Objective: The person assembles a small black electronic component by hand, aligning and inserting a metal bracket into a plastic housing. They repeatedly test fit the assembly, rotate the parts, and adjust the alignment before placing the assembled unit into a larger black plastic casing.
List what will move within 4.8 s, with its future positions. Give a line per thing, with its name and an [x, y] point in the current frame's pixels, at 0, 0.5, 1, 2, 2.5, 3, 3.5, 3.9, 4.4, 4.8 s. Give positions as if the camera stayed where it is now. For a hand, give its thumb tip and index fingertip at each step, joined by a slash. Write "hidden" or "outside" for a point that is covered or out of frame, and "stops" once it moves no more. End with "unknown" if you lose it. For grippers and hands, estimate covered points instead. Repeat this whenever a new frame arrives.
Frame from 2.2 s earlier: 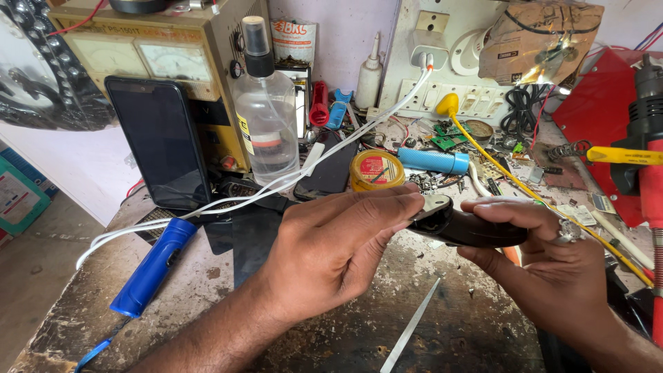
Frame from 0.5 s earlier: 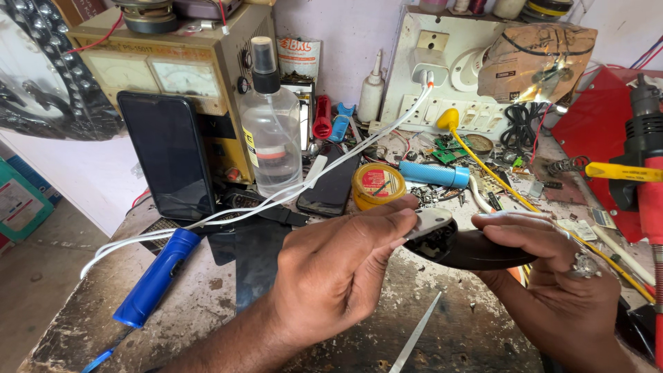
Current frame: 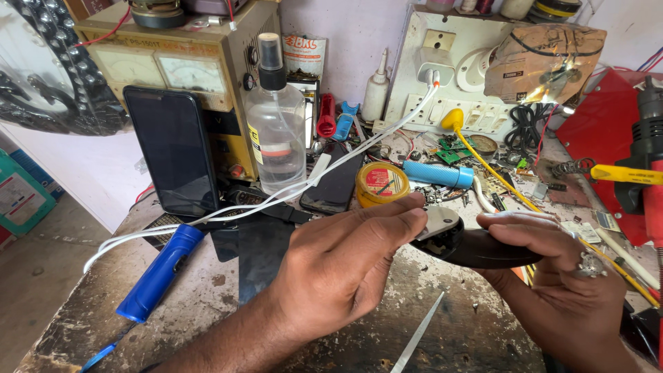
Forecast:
black hair trimmer body: [481, 249] [481, 247] [480, 243] [489, 247] [498, 253] [499, 252] [493, 255] [487, 257] [483, 262] [478, 261]
rounded metal blade plate: [436, 221] [434, 219] [433, 214] [451, 221] [457, 231] [456, 225] [454, 224] [444, 215] [436, 213] [438, 206]
left hand: [383, 232]/[413, 215] [380, 234]/[413, 215] [378, 231]/[411, 208] [400, 237]/[426, 219] [405, 244]/[432, 227] [401, 240]/[432, 221] [399, 240]/[434, 220] [391, 234]/[421, 213] [385, 227]/[412, 204] [404, 238]/[416, 204]
right hand: [483, 268]/[501, 230] [482, 269]/[497, 227] [480, 266]/[495, 227] [485, 268]/[503, 227] [492, 273]/[515, 232] [491, 267]/[516, 227] [479, 272]/[509, 232] [475, 270]/[503, 233] [470, 283]/[503, 241] [472, 292]/[493, 242]

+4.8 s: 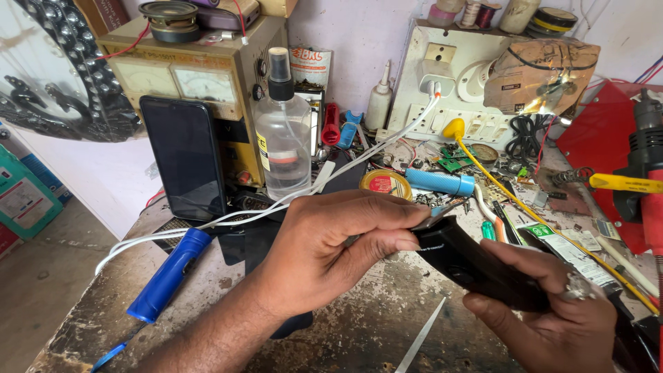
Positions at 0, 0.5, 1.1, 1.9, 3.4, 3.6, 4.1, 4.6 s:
black hair trimmer body: [479, 268] [466, 272] [466, 273] [443, 283] [458, 311] [460, 316] [481, 301] [462, 276]
rounded metal blade plate: [439, 213] [414, 212] [395, 215] [431, 241] hidden hidden [396, 243] [413, 250]
small black plastic blade holder with spring: hidden hidden hidden hidden hidden hidden [384, 220] [398, 224]
left hand: [406, 244]/[418, 211] [404, 226]/[407, 213] [421, 249]/[404, 227] [434, 279]/[426, 232] [423, 254]/[420, 265] [418, 250]/[413, 271] [375, 213]/[393, 225] [385, 220]/[404, 235]
right hand: [472, 299]/[493, 250] [465, 307]/[476, 255] [457, 308]/[473, 247] [431, 314]/[440, 251] [438, 302]/[432, 255] [445, 300]/[427, 248] [448, 272]/[439, 239] [431, 276]/[449, 233]

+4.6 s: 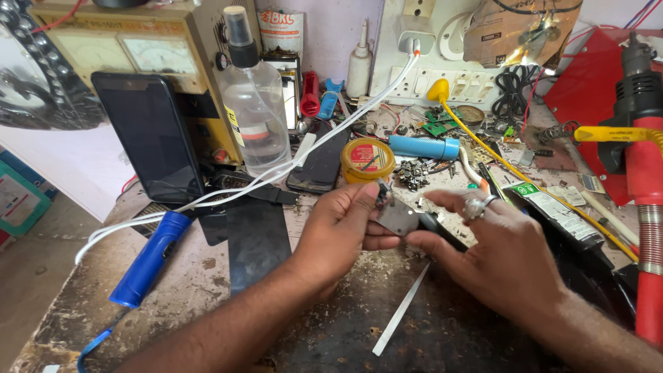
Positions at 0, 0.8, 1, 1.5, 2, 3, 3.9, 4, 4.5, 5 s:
black hair trimmer body: [448, 238] [470, 266] stops
rounded metal blade plate: [398, 217] [414, 230] [413, 233] [398, 271] stops
small black plastic blade holder with spring: [382, 192] [396, 206] [397, 209] [392, 197] [423, 214] [427, 218] [422, 231] [423, 232] [409, 229] [409, 227]
small metal cutter blade: hidden hidden hidden hidden [416, 202] [418, 213] [413, 226] [415, 228] [401, 225] [402, 221]
left hand: [368, 188]/[389, 203] [383, 200]/[407, 215] [385, 203]/[407, 219] [379, 192]/[390, 211] [405, 212]/[425, 233] [407, 225]/[425, 227] [425, 251]/[431, 221] [423, 254]/[430, 222] [406, 245]/[420, 216] [401, 239]/[402, 194]
right hand: [417, 241]/[434, 197] [402, 252]/[417, 212] [406, 252]/[417, 215] [387, 283]/[390, 259] [420, 237]/[438, 211] [455, 228]/[451, 216] [446, 234]/[449, 226] [449, 234]/[452, 227] [455, 229]/[451, 220] [446, 241]/[434, 214]

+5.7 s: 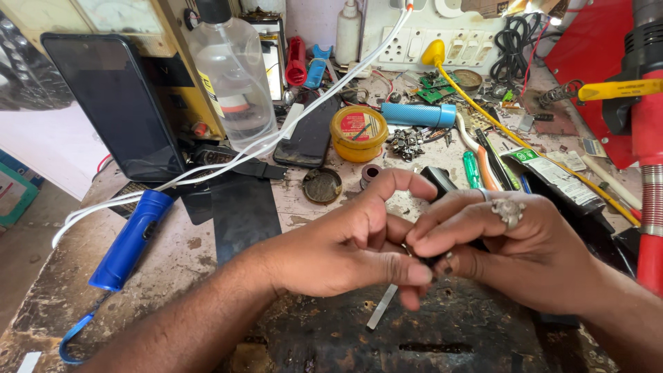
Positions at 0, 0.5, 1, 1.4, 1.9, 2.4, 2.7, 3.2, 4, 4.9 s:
black hair trimmer body: [443, 184] [443, 184] [493, 240] [472, 209] [450, 172] [404, 152] [385, 145] [381, 146] [373, 135] [364, 129]
small black plastic blade holder with spring: [433, 259] [461, 168] [498, 132] [536, 117] [498, 170] [441, 133] hidden hidden hidden hidden
small metal cutter blade: hidden hidden hidden hidden hidden [444, 122] [414, 124] [405, 126] hidden hidden
left hand: [418, 268]/[434, 200] [401, 197]/[390, 167] [512, 207]/[420, 154] [464, 184]/[454, 119] [430, 198]/[455, 128] [399, 184]/[405, 169] [400, 175]/[397, 157] [393, 173]/[397, 147] [392, 148]/[379, 151] [386, 148]/[388, 133]
right hand: [449, 262]/[429, 249] [468, 170]/[460, 157] [498, 138]/[495, 127] [529, 126]/[527, 111] [516, 180]/[504, 160] [458, 135]/[448, 116] [438, 131]/[423, 112] [426, 131]/[418, 115] [469, 73]/[444, 76] [411, 123]/[400, 97]

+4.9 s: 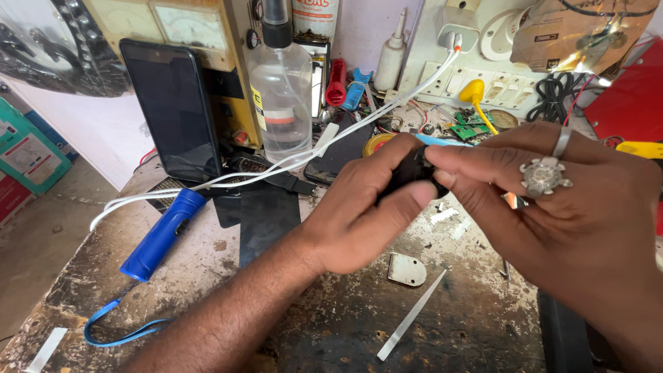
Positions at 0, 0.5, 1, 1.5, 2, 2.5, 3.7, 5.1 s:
black hair trimmer body: [408, 176] [408, 180] [410, 186] [407, 190] [408, 196] [410, 200] [400, 226] [408, 245]
small metal cutter blade: hidden [427, 161] [431, 166] [426, 180] [426, 185] hidden [436, 170] [456, 208]
left hand: [423, 193]/[425, 175] [422, 199]/[425, 173] [419, 205]/[430, 175] [418, 208]/[420, 189] [419, 218]/[420, 198] [421, 220]/[422, 203] [414, 159]/[427, 210] [429, 190]/[460, 213]
right hand: [452, 172]/[445, 146] [450, 167]/[451, 158] [448, 173]/[451, 163] [453, 195]/[438, 167] [463, 203]/[444, 183] [459, 213]/[446, 186] [469, 182]/[469, 169] [505, 223]/[487, 220]

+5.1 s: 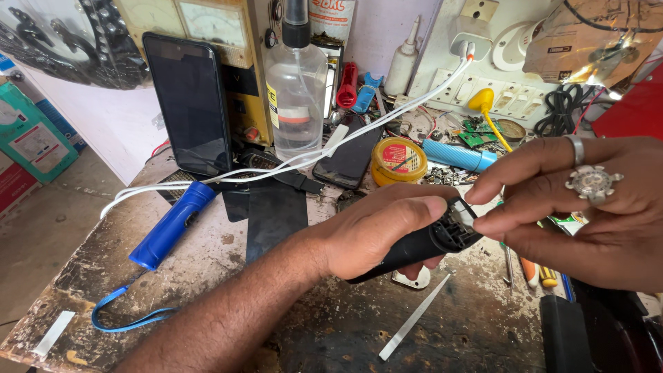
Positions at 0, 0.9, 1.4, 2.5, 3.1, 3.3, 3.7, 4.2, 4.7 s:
black hair trimmer body: [414, 247] [429, 230] [426, 192] [419, 182] [413, 203] [402, 229] [400, 229] [422, 211] [406, 225]
small black plastic blade holder with spring: hidden hidden [528, 144] [452, 144] [497, 126] [509, 148] [540, 178] hidden hidden
small metal cutter blade: [463, 213] [463, 223] hidden hidden [446, 181] [444, 179] [444, 181] [439, 172] [444, 180]
left hand: [438, 193]/[466, 218] [456, 253]/[449, 232] [450, 209]/[444, 164] [444, 193]/[434, 150] [446, 197]/[461, 184] [441, 186]/[456, 189] [418, 159]/[446, 193] [426, 171]/[443, 174] [411, 155]/[458, 184]
right hand: [510, 230]/[492, 226] [500, 235]/[481, 195] [530, 149]/[556, 67] [469, 155]/[468, 132] [522, 134]/[519, 90] [525, 113]/[492, 95] [480, 186]/[457, 166] [452, 203]/[481, 204] [489, 172]/[496, 146]

